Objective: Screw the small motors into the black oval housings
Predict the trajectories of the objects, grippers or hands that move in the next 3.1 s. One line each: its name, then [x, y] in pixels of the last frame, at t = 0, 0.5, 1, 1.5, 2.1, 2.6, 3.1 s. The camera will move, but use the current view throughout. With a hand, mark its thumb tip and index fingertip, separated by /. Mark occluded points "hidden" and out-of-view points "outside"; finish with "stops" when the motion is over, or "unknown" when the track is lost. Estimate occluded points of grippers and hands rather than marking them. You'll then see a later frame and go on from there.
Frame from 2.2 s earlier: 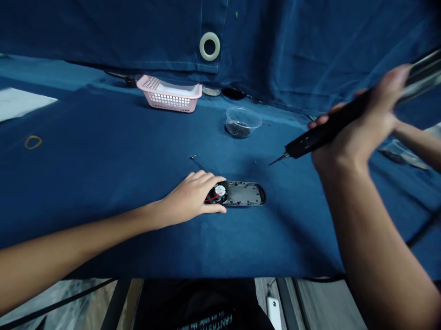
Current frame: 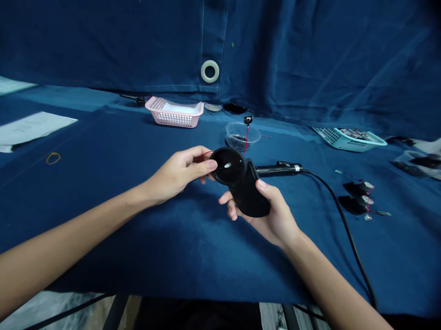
black oval housing with fitted motor: [243, 183] [239, 181] [235, 179] [237, 171] [244, 177] [246, 179] [236, 187]
left hand: [221, 162]/[219, 165] [212, 156]/[217, 146] [223, 161]/[222, 149] [210, 145]/[227, 150] [227, 156]/[223, 158] [225, 159]/[219, 140] [223, 173]/[235, 137]
right hand: [255, 179]/[225, 181] [246, 184]/[232, 175] [218, 203]/[247, 161] [233, 189]/[243, 161] [256, 168]/[224, 171] [257, 168]/[225, 174] [248, 170]/[215, 186]

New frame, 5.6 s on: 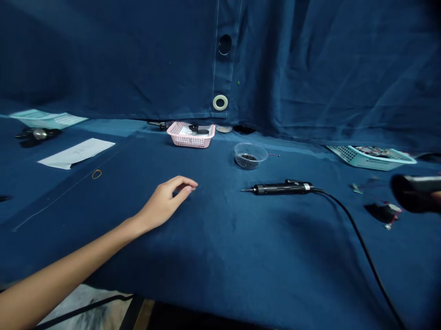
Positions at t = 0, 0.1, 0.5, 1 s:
small wired motor on round black mount: hidden hidden [254, 196] [246, 204]
left hand: [193, 186]/[197, 187] [217, 183]/[225, 183] [255, 204]/[248, 190] [249, 220]/[241, 191]

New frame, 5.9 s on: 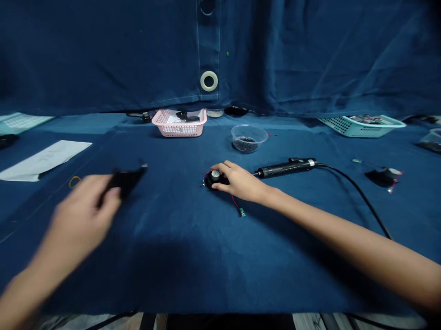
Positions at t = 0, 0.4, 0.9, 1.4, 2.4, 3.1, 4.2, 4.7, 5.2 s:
small wired motor on round black mount: [216, 179] [216, 178] [216, 178] [216, 178] [220, 205] [226, 208] stops
black oval housing: [123, 184] [191, 205] [198, 184] [263, 180] [260, 220] [255, 202] [245, 208] stops
left hand: [123, 193]/[129, 178] [196, 212]/[196, 191] [201, 180]/[200, 178] [211, 181]/[219, 165] [218, 202]/[227, 192] [232, 218]/[235, 199] [222, 215]/[232, 194] [222, 215]/[230, 195] [222, 216]/[228, 188]
right hand: [212, 187]/[211, 172] [228, 183]/[223, 172] [223, 183]/[226, 158] [259, 175]/[255, 167] [247, 212]/[232, 198] [249, 208]/[241, 182] [235, 224]/[230, 191] stops

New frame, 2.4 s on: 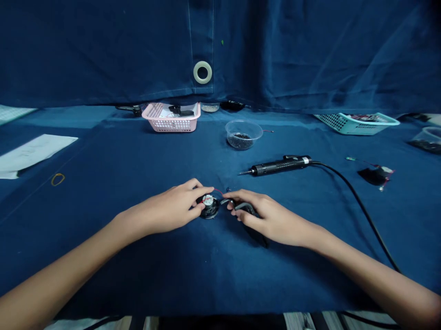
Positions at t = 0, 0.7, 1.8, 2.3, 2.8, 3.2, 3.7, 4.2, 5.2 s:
black oval housing: [249, 221] [247, 201] [237, 209] stops
left hand: [207, 202]/[218, 191] [222, 218]/[226, 198] [212, 215]/[223, 193] [212, 214]/[221, 193] [212, 216]/[219, 187] [212, 216]/[220, 192] stops
right hand: [236, 213]/[222, 197] [239, 208]/[232, 180] [225, 225]/[221, 189] [230, 222]/[220, 190] stops

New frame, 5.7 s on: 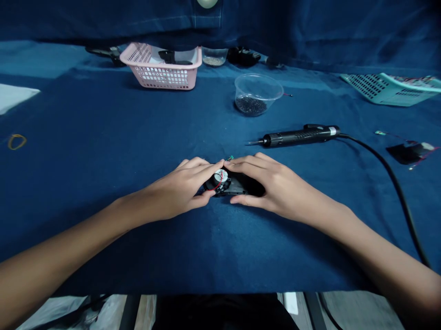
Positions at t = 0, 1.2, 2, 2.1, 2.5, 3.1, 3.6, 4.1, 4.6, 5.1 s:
black electric screwdriver: [298, 138] [298, 138] [298, 138] [298, 138] [298, 138] [298, 138] [298, 138] [298, 138] [298, 138] [340, 120]
black oval housing: [244, 184] [252, 178] stops
tiny black screw: hidden hidden hidden hidden hidden [257, 118] [246, 123] hidden hidden hidden
left hand: [212, 192]/[226, 163] [228, 195]/[235, 162] [234, 197]/[233, 158] [230, 187]/[231, 156] [203, 134]/[204, 101] [251, 126]/[252, 122] [236, 128]/[240, 132] [213, 126]/[226, 125] [197, 129]/[200, 126] [203, 134]/[203, 137]
right hand: [233, 202]/[224, 166] [296, 124]/[290, 133] [245, 102]/[249, 106] [244, 103]/[250, 106] [245, 68]/[244, 72] [261, 107]/[257, 117] [255, 121]/[243, 122] [284, 133]/[285, 137] [310, 125]/[297, 153] unknown

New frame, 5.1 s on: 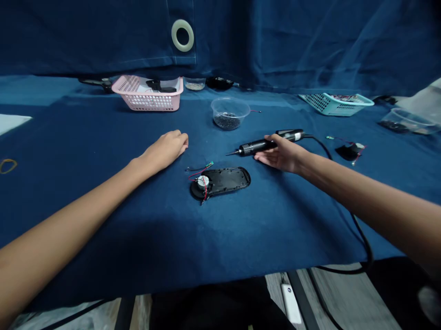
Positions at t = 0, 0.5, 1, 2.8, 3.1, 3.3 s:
black electric screwdriver: [286, 130] [330, 103] [297, 126] hidden hidden [266, 108]
small wired motor on round black mount: [202, 184] [202, 184] [202, 184] [204, 185] [215, 187] [215, 188]
black oval housing: [227, 181] [227, 181] [227, 181] [228, 181] [238, 182] [239, 182]
tiny black screw: hidden hidden [207, 140] hidden hidden [230, 173]
left hand: [186, 147]/[187, 150] [203, 129]/[203, 131] [203, 140]/[205, 140] [215, 199]/[215, 170] [225, 204]/[222, 169] [220, 203]/[222, 169]

